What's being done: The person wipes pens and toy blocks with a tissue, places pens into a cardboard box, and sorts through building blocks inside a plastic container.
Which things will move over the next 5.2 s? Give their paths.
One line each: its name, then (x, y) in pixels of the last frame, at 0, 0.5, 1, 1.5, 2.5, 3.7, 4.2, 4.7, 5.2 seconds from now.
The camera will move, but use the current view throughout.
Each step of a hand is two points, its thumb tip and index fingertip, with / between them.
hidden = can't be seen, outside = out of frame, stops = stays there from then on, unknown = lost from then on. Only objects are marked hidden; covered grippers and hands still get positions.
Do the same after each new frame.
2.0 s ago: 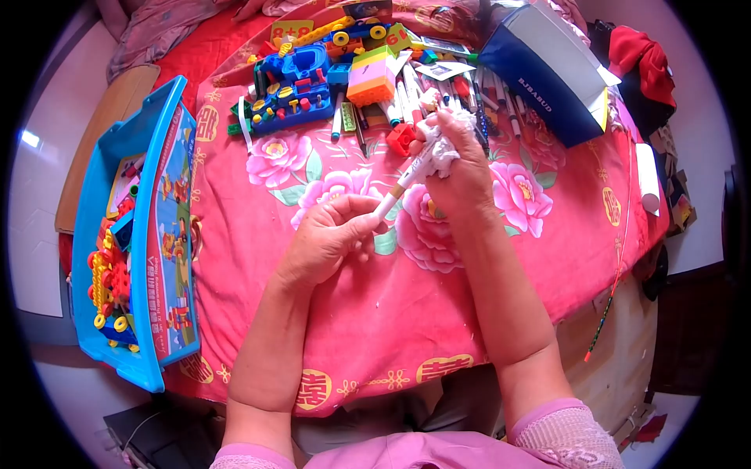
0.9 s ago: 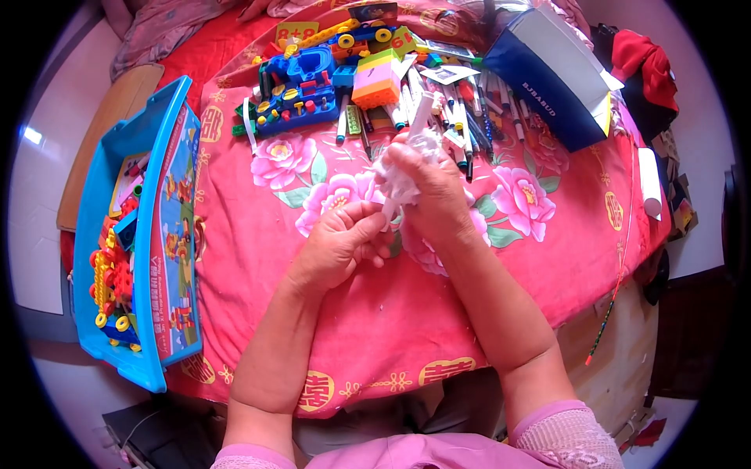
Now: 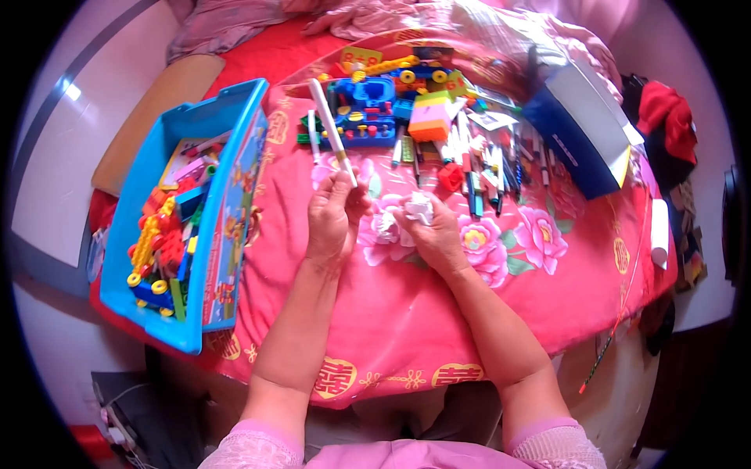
crumpled white tissue: (418, 210) (418, 208) (420, 206) (421, 203) (422, 202) (439, 198) (390, 228) (434, 199) (473, 189)
white marker with teal band: (399, 143) (399, 143) (399, 143) (399, 143) (399, 143) (399, 143) (398, 148) (415, 183) (448, 218)
white plastic strip: (313, 135) (313, 135) (313, 131) (337, 149) (376, 275) hidden hidden hidden hidden
lime green flat brick: (407, 149) (407, 149) (407, 149) (407, 149) (407, 149) (407, 149) (403, 149) (404, 172) (404, 172)
left hand: (337, 172)/(349, 170) (219, 138)/(251, 121) (314, 146)/(296, 135) (335, 175)/(340, 171) (367, 243)/(364, 221) (386, 163)/(386, 151) (396, 167)/(392, 170) (412, 221)/(417, 212) (427, 243)/(434, 246)
right hand: (398, 211)/(402, 204) (398, 211)/(401, 203) (399, 210)/(403, 204) (401, 205)/(405, 203) (404, 200)/(408, 199) (438, 179)/(434, 185) (388, 234)/(392, 218) (446, 175)/(430, 179) (467, 171)/(464, 164)

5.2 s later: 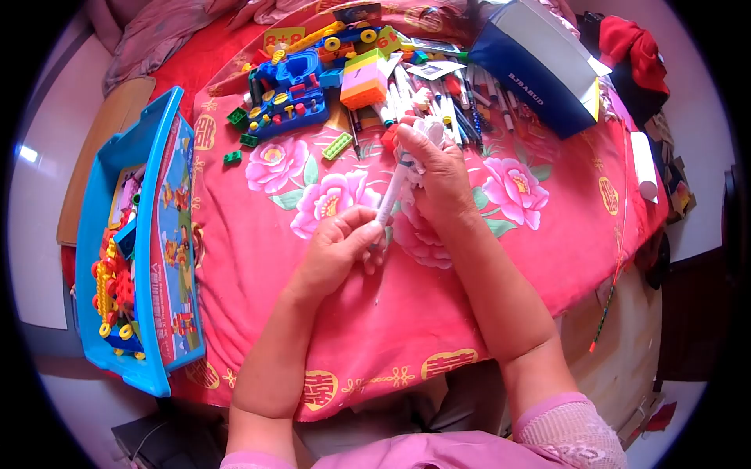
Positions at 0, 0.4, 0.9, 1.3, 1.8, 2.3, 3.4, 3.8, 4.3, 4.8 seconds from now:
crumpled white tissue: (420, 147) (412, 146) (398, 155) (382, 164) (428, 138) (375, 169) (411, 148) (420, 152) (382, 169) (415, 157)
white marker with teal band: (395, 188) (392, 178) (384, 153) (378, 149) (401, 172) (366, 144) (390, 157) (387, 178) (379, 154) (387, 186)
left hand: (376, 222)/(387, 223) (374, 221)/(384, 221) (360, 211)/(375, 210) (362, 210)/(361, 204) (370, 221)/(376, 221) (361, 211)/(357, 209) (364, 215)/(371, 215) (354, 216)/(374, 226) (350, 206)/(369, 220) (349, 211)/(365, 245)
right hand: (407, 126)/(403, 120) (394, 137)/(391, 136) (367, 156)/(370, 147) (357, 164)/(362, 156) (411, 127)/(414, 121) (346, 172)/(350, 162) (389, 137)/(390, 129) (410, 127)/(398, 123) (362, 164)/(363, 156) (424, 122)/(413, 120)

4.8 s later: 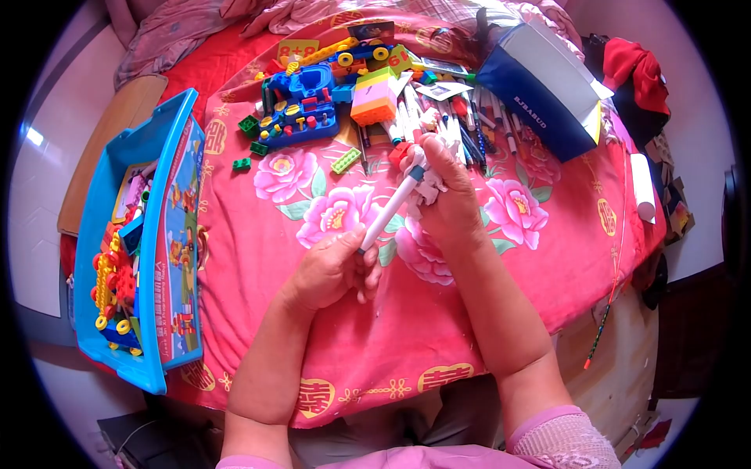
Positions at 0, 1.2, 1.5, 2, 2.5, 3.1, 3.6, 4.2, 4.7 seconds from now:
crumpled white tissue: (422, 176) (352, 221) (352, 216) (343, 215) (352, 211) (358, 228) (357, 234) (385, 189) (376, 188)
white marker with teal band: (394, 202) (321, 206) (266, 196) (298, 200) (304, 183) (292, 191) (321, 186) (372, 193) (373, 171)
left hand: (356, 224)/(370, 258) (325, 207)/(327, 193) (239, 185)/(250, 182) (297, 192)/(296, 200) (313, 198)/(317, 189) (305, 196)/(302, 193) (337, 209)/(341, 203) (367, 227)/(363, 199) (358, 222)/(359, 210)
right hand: (433, 143)/(422, 140) (342, 232)/(346, 216) (339, 227)/(342, 212) (324, 235)/(328, 219) (341, 200)/(333, 223) (358, 181)/(335, 215) (350, 189)/(337, 224) (374, 170)/(372, 175) (356, 186)/(355, 182)

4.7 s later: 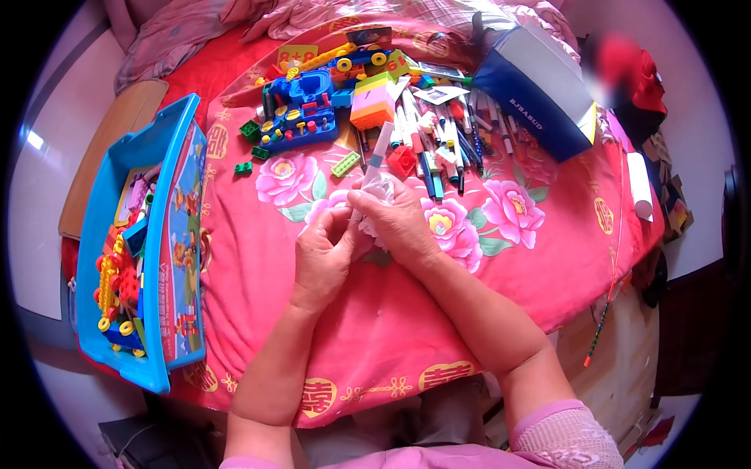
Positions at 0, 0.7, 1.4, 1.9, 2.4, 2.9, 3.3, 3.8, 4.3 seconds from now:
crumpled white tissue: (375, 190) (370, 195) (374, 204) (379, 193) (578, 116) (625, 164) (574, 351) (505, 440) (596, 371)
white marker with teal band: (372, 174) (350, 192) (381, 197) (328, 177) (309, 185) (320, 185) (319, 252) (291, 283) (453, 234)
blue cardboard shoebox: (536, 93) (536, 93) (536, 93) (536, 93) (545, 82) (601, 114) (593, 269) (550, 323) (543, 301)
left hand: (358, 223)/(359, 212) (363, 229)/(365, 232) (365, 233)/(370, 234) (329, 208)/(333, 204) (324, 203)/(331, 210) (338, 215)/(336, 207) (327, 305)/(332, 306) (309, 374)/(314, 358) (533, 381)/(503, 294)
right hand: (356, 189)/(355, 185) (352, 194)/(353, 198) (374, 171)/(365, 180) (358, 191)/(364, 193) (583, 114)/(585, 102) (629, 166)/(632, 170) (587, 350)/(590, 351) (520, 438)/(524, 425) (596, 374)/(600, 359)

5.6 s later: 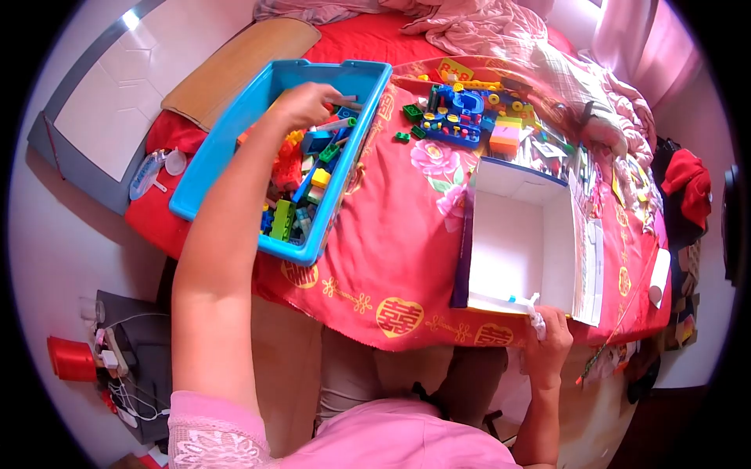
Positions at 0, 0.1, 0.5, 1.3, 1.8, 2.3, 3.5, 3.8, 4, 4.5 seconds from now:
white marker with gold band: hidden hidden hidden hidden hidden (472, 145) (537, 265) stops
blue cardboard shoebox: (524, 240) (522, 232) (515, 221) (515, 221) (556, 235) (555, 246) (529, 227) (514, 221) stops
white marker with green cap: (334, 124) (334, 124) hidden hidden hidden (480, 165) (513, 267) stops
white marker with gray-blue cap: hidden hidden hidden hidden hidden (476, 130) (500, 249) stops
white marker with pink cap: hidden hidden hidden hidden hidden hidden (338, 98) (344, 102) (342, 102) (308, 76)
left hand: (332, 114)/(338, 97) (343, 126)/(349, 120) (340, 77)/(329, 77) (328, 117)/(317, 105) (303, 91)/(295, 97) (505, 125)/(502, 124) (320, 85)/(324, 80) (326, 111)/(336, 102) (331, 116)/(335, 110) (316, 90)/(309, 95)

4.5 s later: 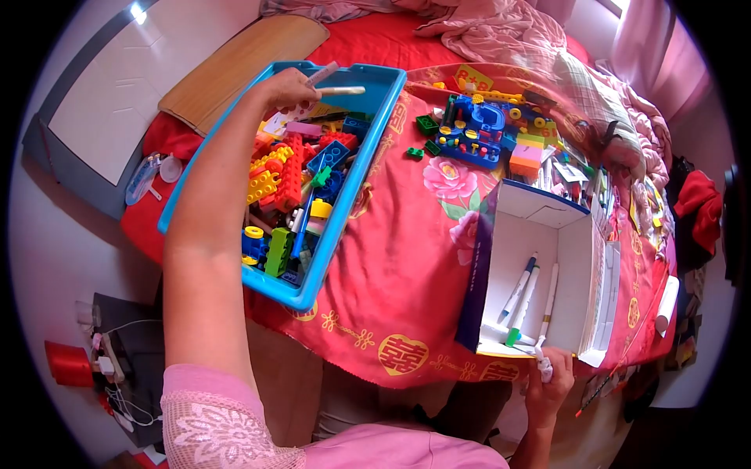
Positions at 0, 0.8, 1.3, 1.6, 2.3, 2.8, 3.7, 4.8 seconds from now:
blue cardboard shoebox: (537, 272) (561, 291) (562, 288) (550, 284) (533, 280) (540, 281) (528, 274) (530, 276)
white marker with pink cap: (311, 82) (470, 212) (507, 283) (530, 294) stops
cream-colored pen: (332, 91) (515, 172) (525, 272) (505, 266) stops
blue pencil: (303, 223) (303, 223) (303, 223) (303, 223) (320, 184) (534, 259) (514, 292) (514, 292)
long red building block: (291, 170) (291, 170) (291, 170) (291, 170) (291, 170) (291, 170) (266, 143) (283, 161)
yellow toy ladder piece: (265, 174) (265, 174) (265, 174) (265, 174) (265, 174) (265, 174) (213, 202) (220, 178)
left hand: (319, 98)/(311, 103) (531, 210)/(543, 231) (544, 302)/(533, 301) (546, 256)/(531, 219) (302, 219)/(287, 217) (533, 310)/(525, 286) (253, 167)/(255, 157) (253, 218)/(244, 211)

